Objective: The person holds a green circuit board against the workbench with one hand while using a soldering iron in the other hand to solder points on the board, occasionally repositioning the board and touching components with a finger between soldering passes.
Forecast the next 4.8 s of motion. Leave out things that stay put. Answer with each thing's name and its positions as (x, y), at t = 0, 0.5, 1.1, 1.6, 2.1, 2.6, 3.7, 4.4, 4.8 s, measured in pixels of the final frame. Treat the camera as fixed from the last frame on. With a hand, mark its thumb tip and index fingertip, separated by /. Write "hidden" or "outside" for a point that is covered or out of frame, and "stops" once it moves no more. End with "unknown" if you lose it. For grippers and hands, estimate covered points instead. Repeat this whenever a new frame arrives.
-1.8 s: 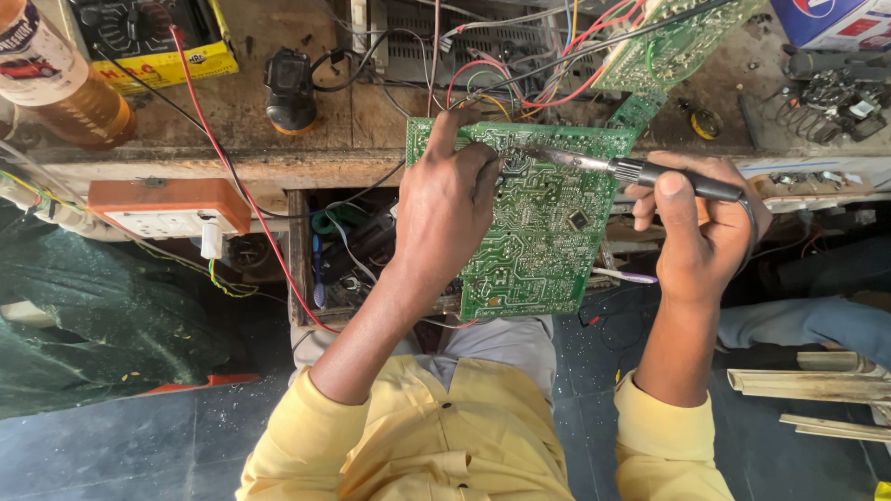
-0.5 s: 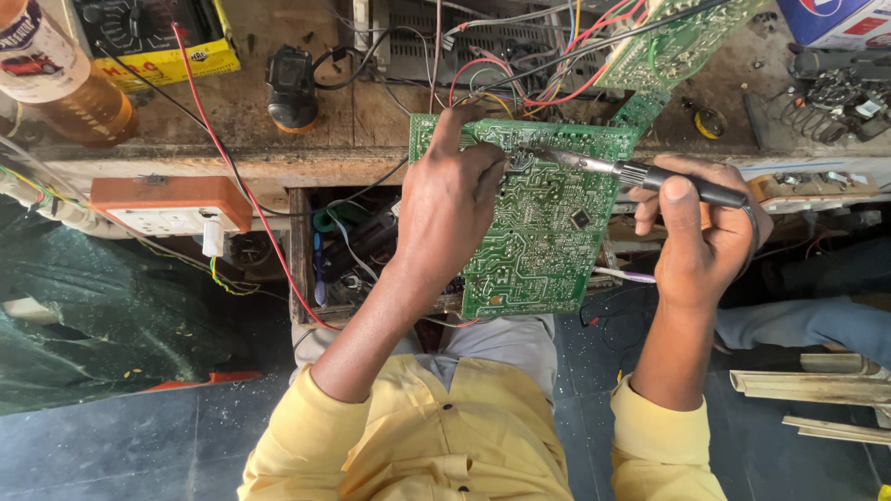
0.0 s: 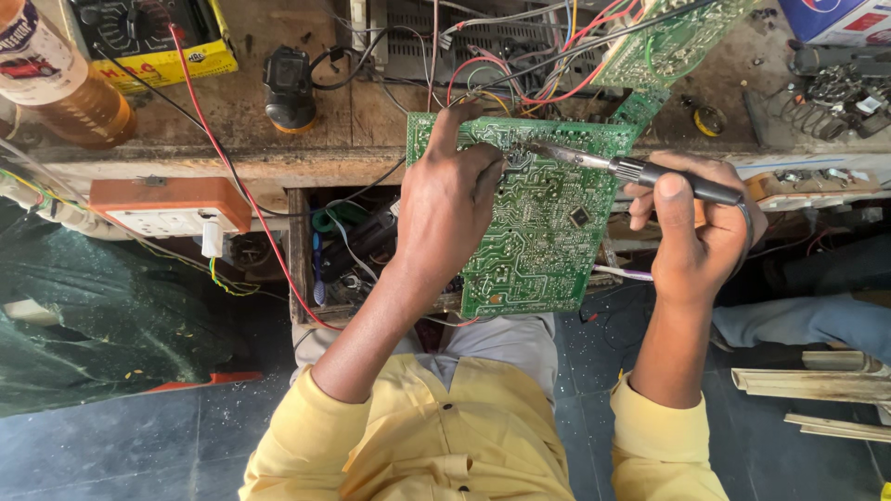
black-handled soldering iron: (629, 168) (628, 170) (631, 171) (636, 197) (570, 230) (549, 195) (598, 210) stops
large green circuit board: (518, 212) (517, 211) (517, 209) (524, 208) (526, 239) (526, 239) (521, 203) stops
small blue spool of desoldering wick: hidden hidden hidden hidden (234, 396) (138, 418) (376, 125) (387, 122) (387, 120)
left hand: (497, 167)/(493, 164) (496, 166)/(491, 164) (500, 165)/(497, 161) (493, 188)/(491, 173) (255, 413)/(244, 404) (154, 398)/(143, 395) (407, 99)/(407, 97) (421, 107)/(415, 107) (422, 106)/(418, 107)
right hand: (672, 178)/(660, 170) (671, 178)/(657, 172) (673, 179)/(660, 171) (683, 212)/(675, 196) (669, 252)/(624, 260) (674, 228)/(654, 244) (611, 241)/(626, 219) (600, 242)/(614, 224) (598, 241)/(614, 225)

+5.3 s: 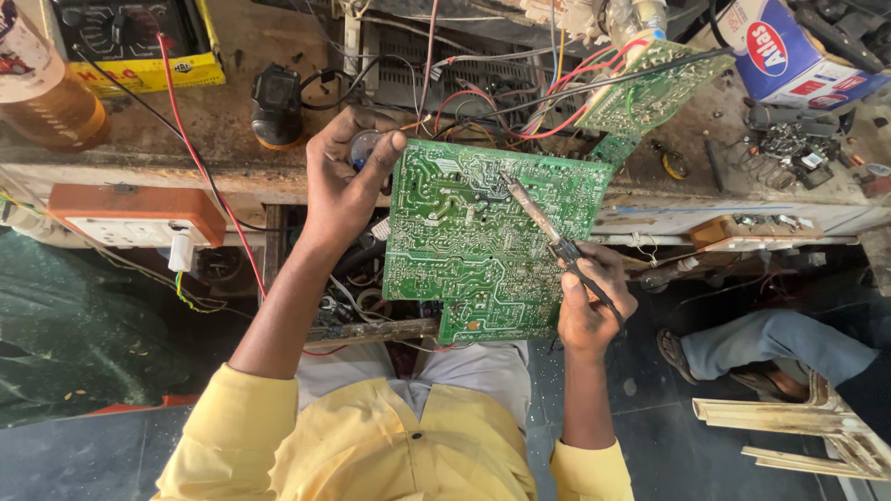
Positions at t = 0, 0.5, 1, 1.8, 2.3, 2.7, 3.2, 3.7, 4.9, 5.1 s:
black-handled soldering iron: (565, 250) (583, 244) (622, 231) (615, 202) (606, 213) (599, 226) (595, 236) (604, 224) (618, 219) (629, 221)
small blue spool of desoldering wick: (365, 149) (366, 149) (365, 150) (367, 152) (366, 152) (366, 154) (366, 154) (365, 154) (362, 299) (362, 298)
left hand: (400, 137)/(394, 139) (402, 139)/(396, 139) (401, 139)/(396, 139) (402, 138)/(399, 138) (403, 138)/(396, 141) (401, 140)/(397, 139) (402, 141)/(396, 138) (403, 139)/(399, 137) (395, 275)/(394, 273) (398, 276)/(395, 272)
right hand: (567, 279)/(582, 264) (596, 276)/(608, 252) (662, 243)/(647, 231) (666, 196)/(648, 216) (655, 212)/(630, 229) (649, 234)/(616, 240) (621, 242)/(620, 230) (634, 232)/(636, 219) (655, 225)/(649, 215) (670, 232)/(665, 216)

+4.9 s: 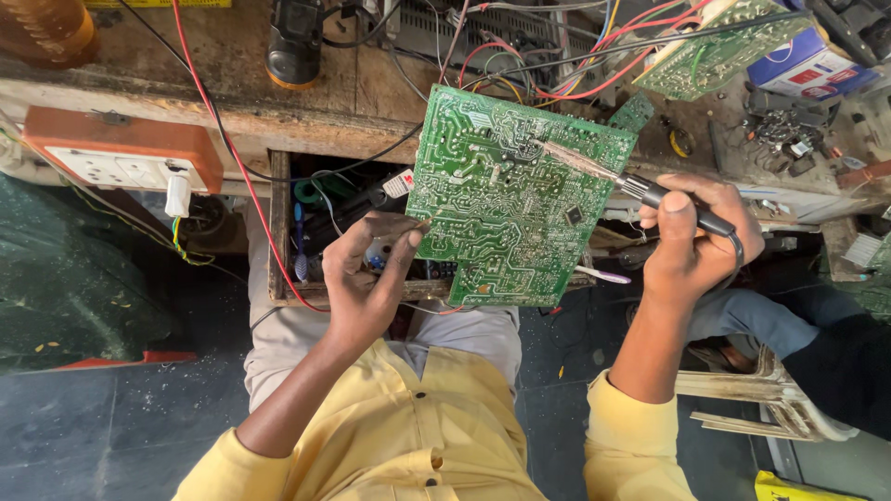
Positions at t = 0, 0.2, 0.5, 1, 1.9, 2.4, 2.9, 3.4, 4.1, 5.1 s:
black-handled soldering iron: (640, 188) (650, 191) (644, 209) (628, 215) (610, 193) (607, 190) (604, 188) (603, 187) (602, 194) (610, 185)
small blue spool of desoldering wick: (377, 255) (378, 254) (399, 229) (473, 137) (473, 138) (475, 136) (476, 106) (475, 106) hidden hidden
left hand: (412, 232)/(411, 230) (415, 233)/(413, 229) (442, 208)/(438, 198) (501, 124)/(497, 114) (494, 128)/(494, 121) (497, 129)/(498, 110) (489, 105)/(504, 77) (489, 112)/(493, 78) (491, 131)/(494, 118) (497, 125)/(500, 114)
right hand: (680, 195)/(670, 186) (693, 202)/(685, 188) (688, 223)/(680, 211) (662, 231)/(662, 215) (631, 207)/(638, 191) (632, 203)/(632, 194) (632, 197)/(631, 192) (631, 197)/(630, 192) (628, 204)/(629, 196) (644, 191)/(638, 185)

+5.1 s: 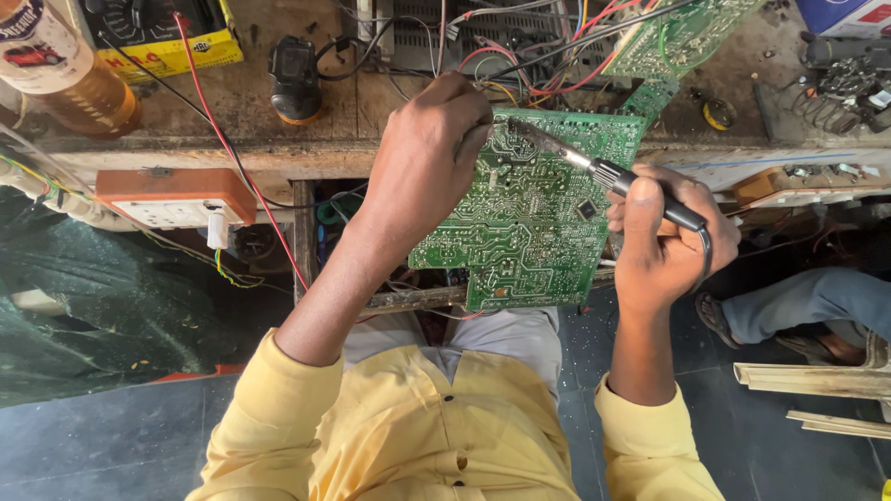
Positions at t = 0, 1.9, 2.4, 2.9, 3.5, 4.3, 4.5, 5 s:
black-handled soldering iron: (611, 175) hidden (608, 220) (679, 142) (653, 109) (654, 103) stops
large green circuit board: (523, 207) (523, 207) (523, 207) (523, 207) (523, 207) (506, 205) stops
small blue spool of desoldering wick: hidden (156, 453) (194, 395) (306, 273) (359, 184) (379, 155) stops
left hand: (484, 129)/(486, 118) (192, 438)/(193, 437) (214, 368)/(206, 367) (333, 251)/(333, 251) (383, 161)/(385, 160) (411, 129)/(416, 131) stops

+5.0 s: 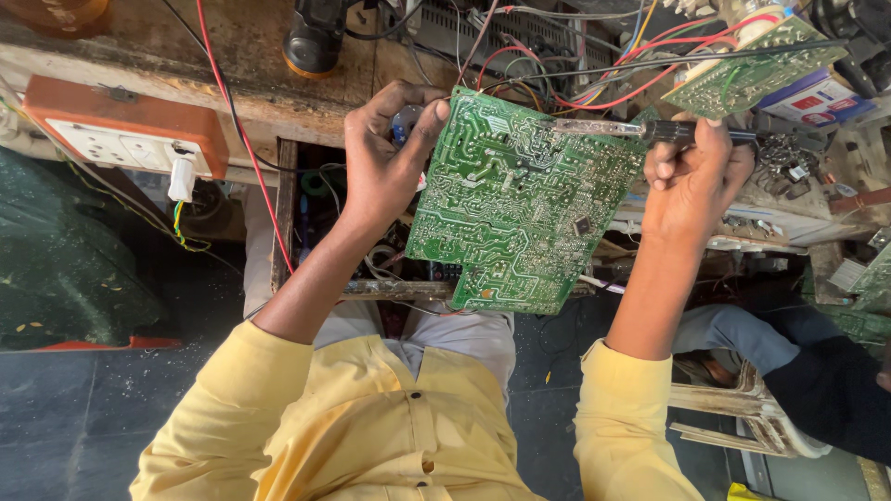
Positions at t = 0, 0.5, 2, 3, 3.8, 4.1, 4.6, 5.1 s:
black-handled soldering iron: (663, 131) (701, 163) (649, 137) (635, 182) (642, 177) (636, 179) (618, 200) (617, 205)
right hand: (721, 116)/(690, 129) (756, 157)/(733, 154) (706, 124)/(678, 135) (652, 191)/(662, 174) (694, 175)/(658, 186) (688, 178)/(651, 200) (661, 207)/(623, 223) (662, 211)/(621, 223)

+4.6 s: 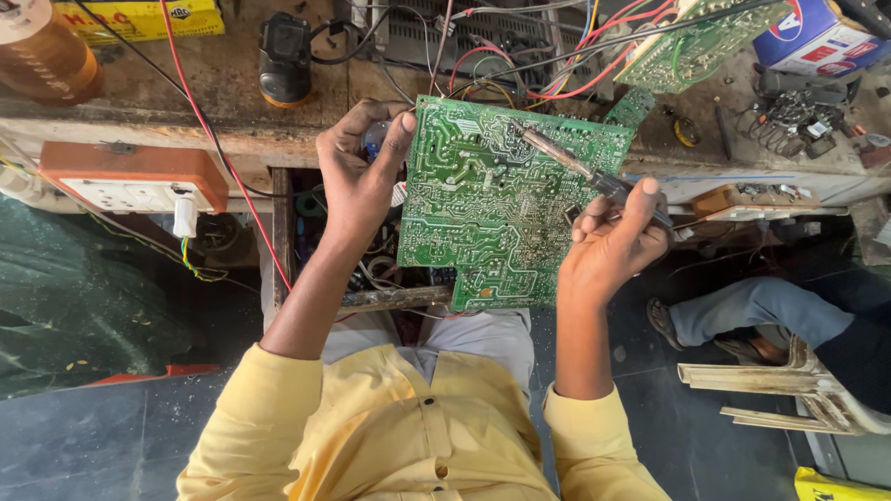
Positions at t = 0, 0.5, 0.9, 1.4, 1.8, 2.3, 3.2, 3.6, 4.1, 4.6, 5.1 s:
black-handled soldering iron: (607, 184) (604, 188) (607, 183) (605, 181) (617, 197) (604, 184) (568, 214) (627, 216) (599, 105) (544, 55) (555, 52)
large green circuit board: (510, 202) (509, 202) (511, 203) (509, 205) (509, 204) (509, 206) (510, 206) (509, 201) (487, 195) stops
small blue spool of desoldering wick: (376, 139) (371, 141) (373, 141) (371, 141) (371, 140) (371, 141) (369, 146) (376, 144) (376, 215) stops
left hand: (414, 120)/(413, 120) (409, 122)/(408, 120) (409, 122)/(410, 123) (407, 123)/(408, 124) (408, 124)/(409, 125) (409, 124)/(408, 125) (406, 127)/(403, 130) (410, 123)/(411, 125) (401, 191)/(405, 193) (402, 200)/(404, 196) (404, 201)/(407, 195)
right hand: (652, 186)/(616, 207) (651, 189)/(613, 206) (655, 184)/(614, 204) (649, 180)/(618, 200) (662, 203)/(630, 214) (650, 187)/(622, 194) (594, 238)/(593, 219) (658, 244)/(671, 219) (608, 109)/(634, 105) (563, 27)/(591, 25) (572, 23)/(606, 43)

